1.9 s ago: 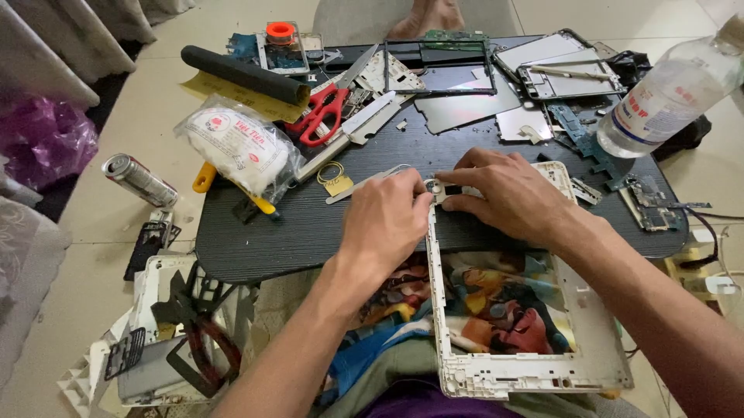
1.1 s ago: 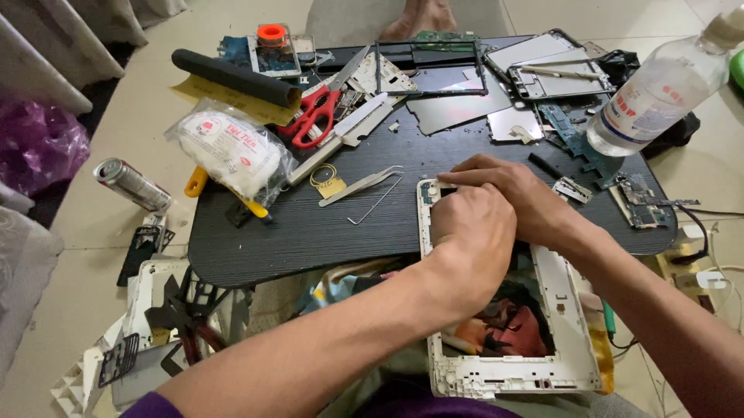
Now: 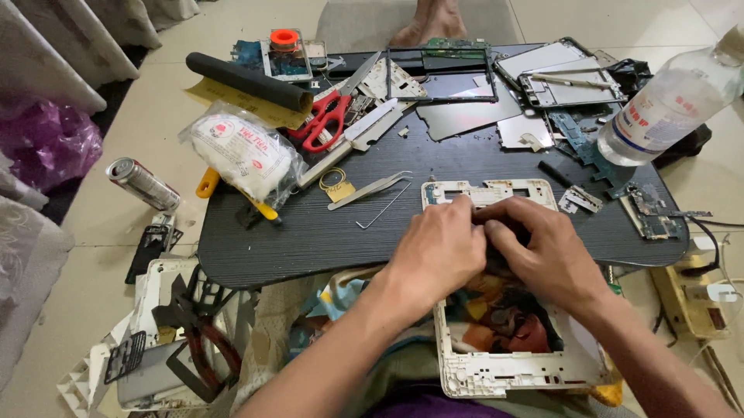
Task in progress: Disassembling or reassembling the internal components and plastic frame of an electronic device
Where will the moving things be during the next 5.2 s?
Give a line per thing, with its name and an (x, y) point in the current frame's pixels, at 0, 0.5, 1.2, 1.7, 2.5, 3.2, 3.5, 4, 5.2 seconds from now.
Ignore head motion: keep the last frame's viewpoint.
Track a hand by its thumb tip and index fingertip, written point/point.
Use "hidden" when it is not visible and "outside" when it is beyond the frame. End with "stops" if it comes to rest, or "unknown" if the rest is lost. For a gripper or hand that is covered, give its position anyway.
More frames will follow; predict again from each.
white plastic tablet frame: (511, 288) (511, 286) (508, 286) (508, 286) (503, 276) (501, 269) (502, 267) (499, 275) (499, 276)
left hand: (478, 233)/(466, 226) (427, 226)/(412, 216) (431, 230)/(418, 223) (431, 229)/(418, 223) (424, 227)/(416, 222) stops
right hand: (493, 220)/(476, 213) (473, 222)/(477, 224) (463, 204)/(469, 203) (464, 204)/(472, 210) (467, 211)/(467, 214) (457, 199)/(459, 205) (444, 199)/(445, 207) (462, 186)/(450, 189) (448, 192)/(455, 193)

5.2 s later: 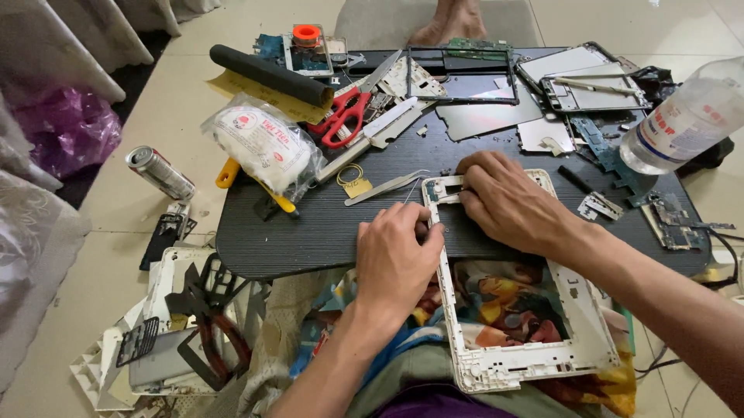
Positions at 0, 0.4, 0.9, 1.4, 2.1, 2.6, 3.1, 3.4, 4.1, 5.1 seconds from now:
white plastic tablet frame: (514, 281) (483, 289) (481, 289) (478, 290) (478, 293) (469, 290) stops
curved metal tweezers: (385, 187) (385, 187) (385, 187) (385, 187) (385, 187) (389, 181) (408, 199) (415, 203) (426, 205) (421, 202)
left hand: (438, 227)/(430, 219) (425, 201)/(432, 193) (423, 202)/(438, 215) (432, 196)/(430, 181) (431, 195)/(432, 199) (384, 190)/(375, 187) (422, 198)/(410, 203) (423, 207)/(416, 200) (431, 211)/(424, 217) (433, 204)/(421, 215)
right hand: (464, 194)/(471, 195) (455, 193)/(462, 193) (455, 197)/(464, 193) (476, 203)/(485, 204) (473, 207)/(485, 209) (478, 202)/(490, 203) stops

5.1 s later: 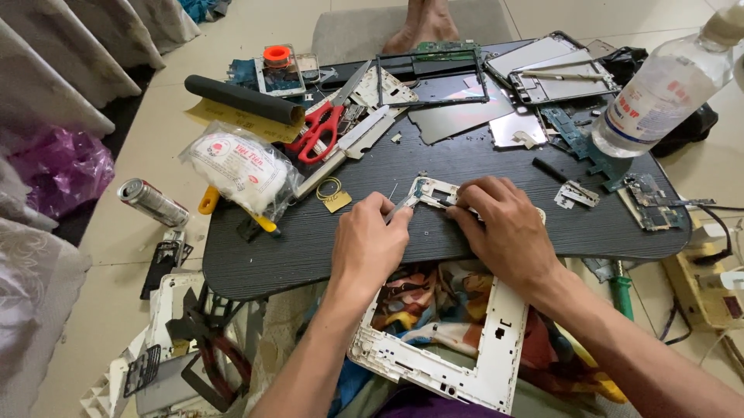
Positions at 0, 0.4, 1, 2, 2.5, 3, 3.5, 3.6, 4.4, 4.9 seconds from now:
curved metal tweezers: (394, 212) (393, 211) (391, 210) (383, 212) (382, 209) (381, 210) (397, 209) (392, 209) (371, 210) (377, 210)
left hand: (407, 213)/(398, 225) (405, 215)/(400, 227) (404, 213)/(396, 225) (394, 213)/(386, 226) (394, 212)/(382, 227) (392, 214)/(382, 220) (391, 217)/(392, 210) (390, 214)/(388, 209) (383, 215)/(372, 218) (388, 216)/(377, 219)
right hand: (454, 208)/(462, 211) (455, 201)/(464, 203) (441, 195)/(449, 198) (436, 198)/(446, 204) (432, 197)/(445, 204) (431, 197)/(444, 202) (428, 202)/(444, 205) (426, 201)/(443, 205) (432, 204)/(449, 205) (432, 203)/(447, 204)

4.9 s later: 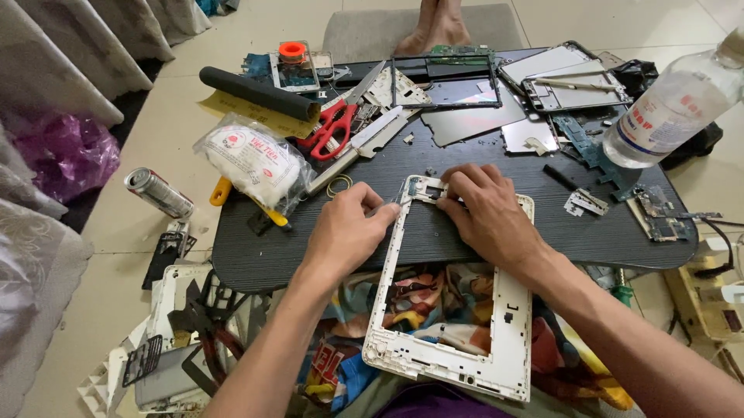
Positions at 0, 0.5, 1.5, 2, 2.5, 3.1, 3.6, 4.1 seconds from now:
white plastic tablet frame: (458, 287) (457, 286) (454, 282) (454, 282) (453, 280) (455, 279) (454, 278) (470, 273)
curved metal tweezers: (384, 207) (387, 209) (397, 188) (389, 188) (391, 188) (394, 188) (398, 188) (400, 197)
small yellow paper tag: (343, 199) (343, 199) (343, 199) (343, 199) (343, 199) (335, 210) (329, 218) (326, 220)
left hand: (394, 213)/(383, 216) (394, 209)/(386, 212) (398, 193)/(389, 191) (400, 195)/(387, 196) (392, 196)/(404, 194) (402, 193)/(394, 191) (402, 194)/(396, 187) (411, 199)/(398, 198)
right hand: (438, 203)/(453, 204) (438, 203)/(454, 206) (435, 203)/(453, 203) (435, 203)/(451, 203) (435, 204)/(451, 205) (435, 203)/(453, 204) (435, 200)/(452, 201) (450, 191)/(462, 196)

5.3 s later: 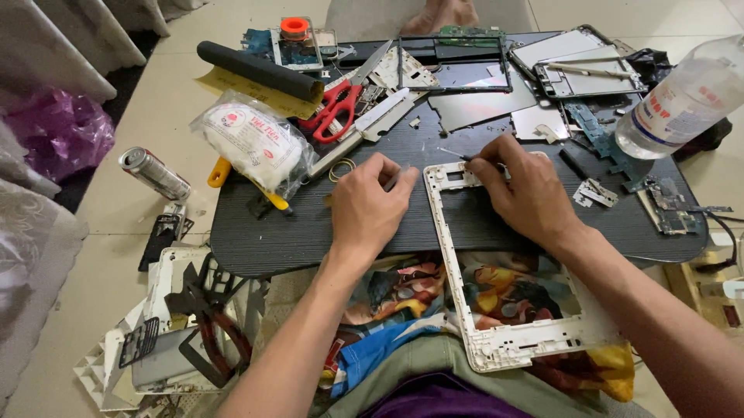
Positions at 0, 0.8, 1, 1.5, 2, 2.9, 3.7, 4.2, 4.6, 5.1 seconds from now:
white plastic tablet frame: (516, 265) (516, 268) (516, 268) (515, 266) (521, 266) (522, 264) (530, 273) (532, 273) (526, 271) (531, 280)
curved metal tweezers: (391, 182) (401, 177) (403, 176) (399, 174) (401, 177) (392, 161) (404, 171) (403, 180) (399, 166) (401, 178)
small black precision screwdriver: (467, 158) (465, 162) (464, 163) (464, 164) (464, 166) (471, 159) (464, 163) (469, 154) (459, 157) (456, 148)
left hand: (414, 174)/(402, 185) (411, 187)/(400, 194) (411, 188)/(400, 195) (409, 180)/(396, 194) (413, 185)/(398, 198) (406, 167)/(395, 183) (397, 184)/(399, 168) (404, 192)/(402, 175) (398, 176)/(395, 168) (404, 182)/(407, 169)
right hand: (474, 163)/(481, 162) (474, 168)/(478, 165) (473, 170)/(478, 168) (471, 170)/(477, 167) (470, 174)/(476, 171) (475, 164)/(481, 160) (474, 175)/(476, 157) (491, 195)/(494, 155) (484, 196)/(485, 149) (460, 198)/(466, 170)

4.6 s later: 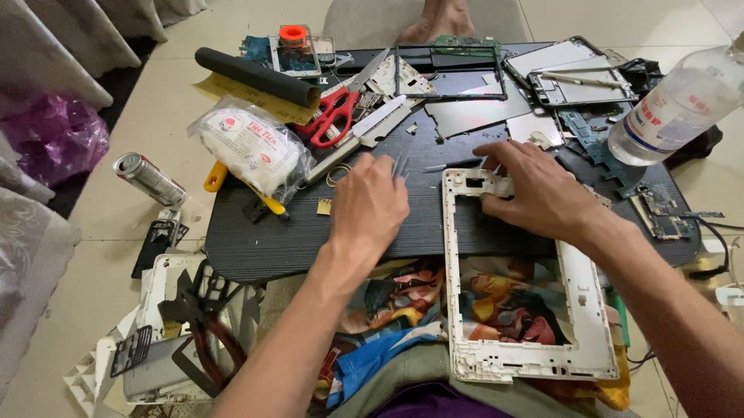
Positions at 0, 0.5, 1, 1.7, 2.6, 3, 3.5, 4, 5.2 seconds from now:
curved metal tweezers: (398, 172) (399, 184) (406, 188) (406, 189) (397, 191) (403, 189) (405, 197) (387, 191) (392, 184)
left hand: (397, 182)/(394, 173) (403, 188)/(406, 175) (413, 188)/(412, 186) (413, 190)/(411, 187) (420, 191)/(419, 190) (423, 195)/(421, 189) (423, 206)/(420, 193) (414, 192)/(411, 184) (299, 157)/(229, 145)
right hand: (481, 202)/(483, 155) (458, 204)/(464, 176) (454, 206)/(464, 176) (454, 207)/(464, 177) (458, 194)/(466, 175) (451, 185)/(452, 185) (452, 188)/(454, 189) (445, 192)/(450, 181) (438, 193)/(442, 185)

